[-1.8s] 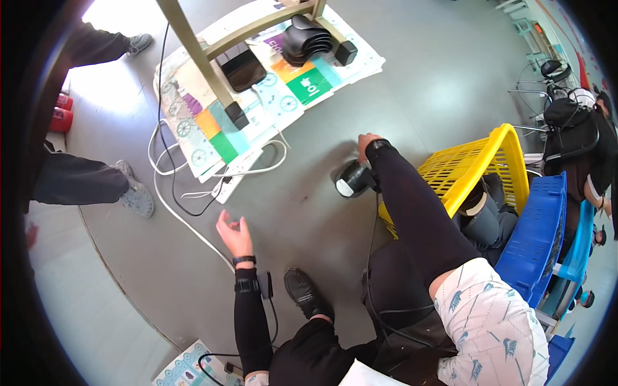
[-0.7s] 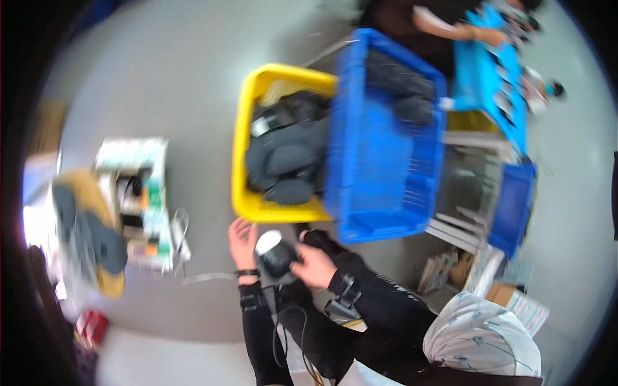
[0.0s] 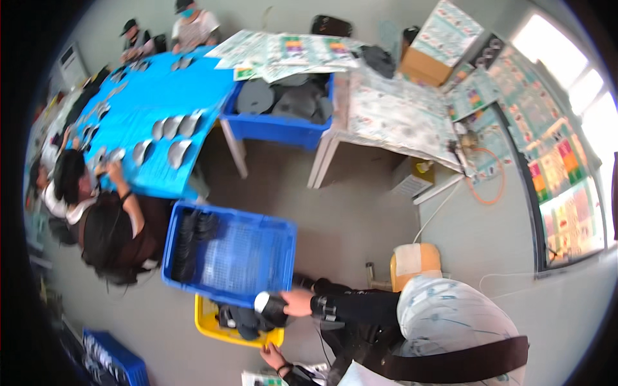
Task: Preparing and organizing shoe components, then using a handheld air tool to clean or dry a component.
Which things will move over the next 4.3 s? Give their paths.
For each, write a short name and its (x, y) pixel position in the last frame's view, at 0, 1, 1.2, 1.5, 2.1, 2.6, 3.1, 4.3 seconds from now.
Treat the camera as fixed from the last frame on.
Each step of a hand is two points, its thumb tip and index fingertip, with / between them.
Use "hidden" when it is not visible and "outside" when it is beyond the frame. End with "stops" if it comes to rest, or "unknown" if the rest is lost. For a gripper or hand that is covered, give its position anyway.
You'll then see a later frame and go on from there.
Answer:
black shoe toe cap with white tip: (271, 307) (316, 317) (306, 325) (297, 325) (291, 326) (283, 335) (285, 312) (263, 260)
black shoe toe cap with white tip: hidden (243, 315) (244, 310) (241, 312) (232, 313) (261, 353) (249, 339) (238, 319)
left hand: (267, 341)/(263, 340) (257, 320)/(239, 322) (257, 313)/(234, 311) (250, 314)/(233, 315) (243, 314)/(223, 313) (261, 353)/(260, 349) (242, 346)/(241, 335) (269, 346)/(268, 355)
right hand: (284, 304)/(281, 295) (320, 313)/(313, 309) (313, 323)/(306, 317) (303, 323)/(296, 317) (296, 325)/(291, 318) (280, 331)/(279, 324) (282, 308)/(282, 301) (298, 252)/(305, 249)

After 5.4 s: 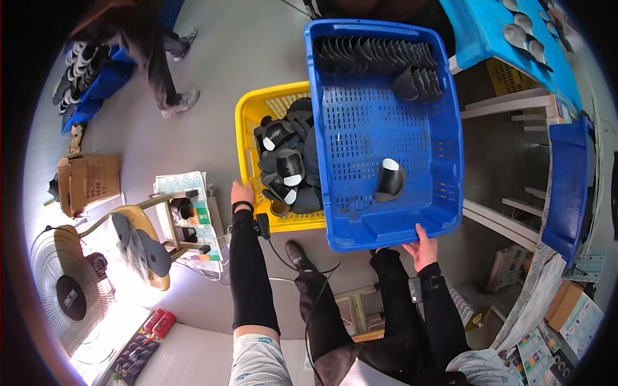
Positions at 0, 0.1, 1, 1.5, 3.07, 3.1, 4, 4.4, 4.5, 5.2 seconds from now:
blue plastic crate: (384, 135) (397, 137) (374, 145) (368, 159) (358, 122) stops
yellow plastic basket: (282, 159) (295, 157) (291, 203) (324, 250) (381, 227) stops
left hand: (249, 177)/(238, 178) (266, 170)/(255, 173) (273, 223)/(266, 227) (318, 263)/(315, 270) (362, 249)/(361, 249) (357, 250)/(356, 250) (334, 264)/(330, 260) (332, 290)/(328, 285) (339, 287)/(336, 282) (356, 282)/(354, 277)
right hand: (418, 223)/(418, 222) (428, 223)/(430, 221) (435, 219)/(440, 214) (452, 190)/(457, 177) (507, 112)/(510, 107) (509, 111)/(511, 102) (510, 55)/(525, 32) (510, 106)/(517, 102) (499, 150)/(495, 136) (464, 200)/(445, 179)

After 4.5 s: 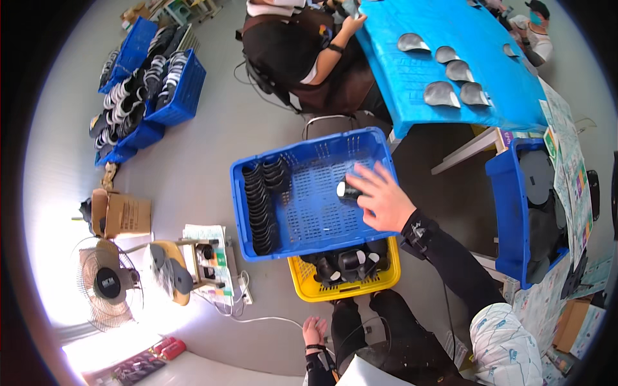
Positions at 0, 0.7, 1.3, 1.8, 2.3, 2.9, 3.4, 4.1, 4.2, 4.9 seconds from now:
black shoe toe cap with white tip: (349, 190) (349, 190) (349, 190) (349, 190) (346, 192) (345, 192) (348, 208) (352, 291) (356, 292) hidden
left hand: (311, 319)/(310, 317) (324, 316)/(324, 313) (323, 314)/(324, 311) (324, 311)/(324, 308) (326, 310)/(325, 307) (317, 295)/(317, 292) (322, 292)/(321, 287) (349, 292)/(345, 285) (351, 293)/(348, 286) (308, 242)/(311, 243)
right hand: (368, 206)/(361, 199) (374, 244)/(357, 231) (373, 245)/(356, 235) (376, 248)/(363, 235) (356, 213)/(356, 192) (350, 205)/(354, 186) (351, 225)/(360, 206) (363, 307)/(364, 283) (366, 305)/(368, 280) (402, 208)/(408, 197)

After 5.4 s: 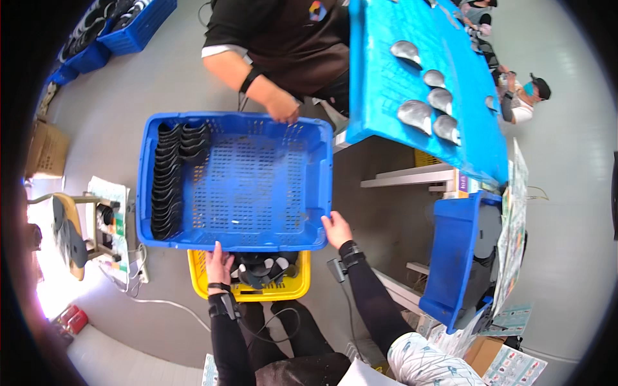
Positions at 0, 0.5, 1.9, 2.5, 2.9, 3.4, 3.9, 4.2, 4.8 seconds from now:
yellow plastic basket: (251, 274) (257, 272) (222, 282) stops
left hand: (218, 242)/(216, 238) (225, 289)/(227, 292) (179, 278)/(179, 277) (190, 286)/(186, 283) (233, 304)/(231, 299) (176, 343)/(178, 342) (206, 361)/(207, 363) (201, 368)/(205, 366) (207, 372)/(209, 368)
right hand: (323, 215)/(328, 214) (316, 264)/(317, 261) (270, 293)/(279, 291) (330, 264)/(333, 260) (321, 281)/(328, 276) (343, 299)/(343, 299) (359, 292)/(356, 297) (356, 329)/(358, 324) (354, 312)/(354, 312)

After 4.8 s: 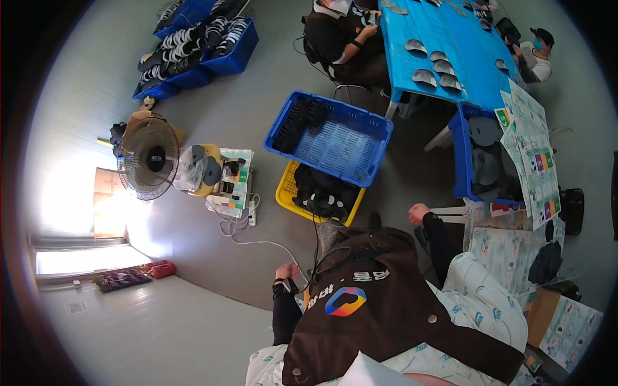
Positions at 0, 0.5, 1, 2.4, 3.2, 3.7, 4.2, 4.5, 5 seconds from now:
blue plastic crate: (328, 138) (328, 138) (328, 138) (332, 136) (347, 134) (348, 133) (356, 130) (357, 131) (359, 134)
left hand: (290, 260)/(293, 260) (293, 246)/(296, 247) (293, 251)/(296, 252) (303, 174)/(295, 172) (313, 152)/(308, 147) (313, 137)/(306, 131) (333, 181)/(328, 176) stops
right hand: (408, 209)/(408, 210) (408, 211)/(408, 213) (402, 210)/(403, 212) (384, 133)/(383, 128) (397, 167)/(400, 162) (389, 175)/(393, 171) (404, 164)/(408, 159) (405, 164)/(409, 158) (404, 172)/(409, 166)

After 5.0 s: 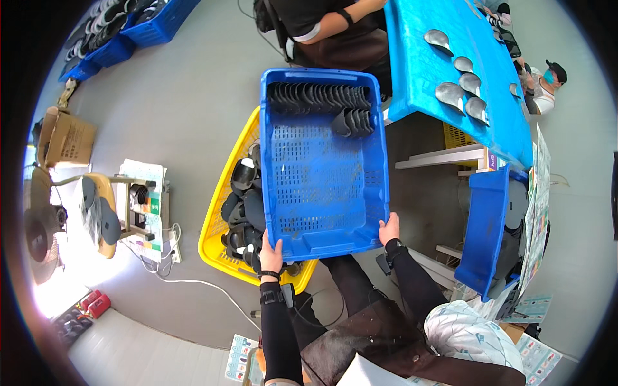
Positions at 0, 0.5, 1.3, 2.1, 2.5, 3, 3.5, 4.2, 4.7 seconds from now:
blue plastic crate: (324, 164) (340, 190) stops
yellow plastic basket: (239, 212) (239, 212) (239, 212) (239, 212) (239, 212) (239, 212) (239, 212) (239, 212) (285, 248)
left hand: (279, 239)/(266, 225) (268, 280)/(251, 275) (306, 351)/(301, 339) (316, 299)/(313, 299) (386, 283)/(381, 278) (379, 304)/(376, 294) (376, 283)/(377, 280) (303, 298)/(302, 295) (319, 265)/(311, 257)
right hand: (382, 219)/(389, 211) (373, 296)/(374, 286) (380, 318)/(380, 316) (398, 329)/(400, 325) (393, 338)/(396, 338) (391, 333)/(393, 334) (374, 341)/(373, 342) (342, 339)/(341, 338) (361, 350)/(360, 350)

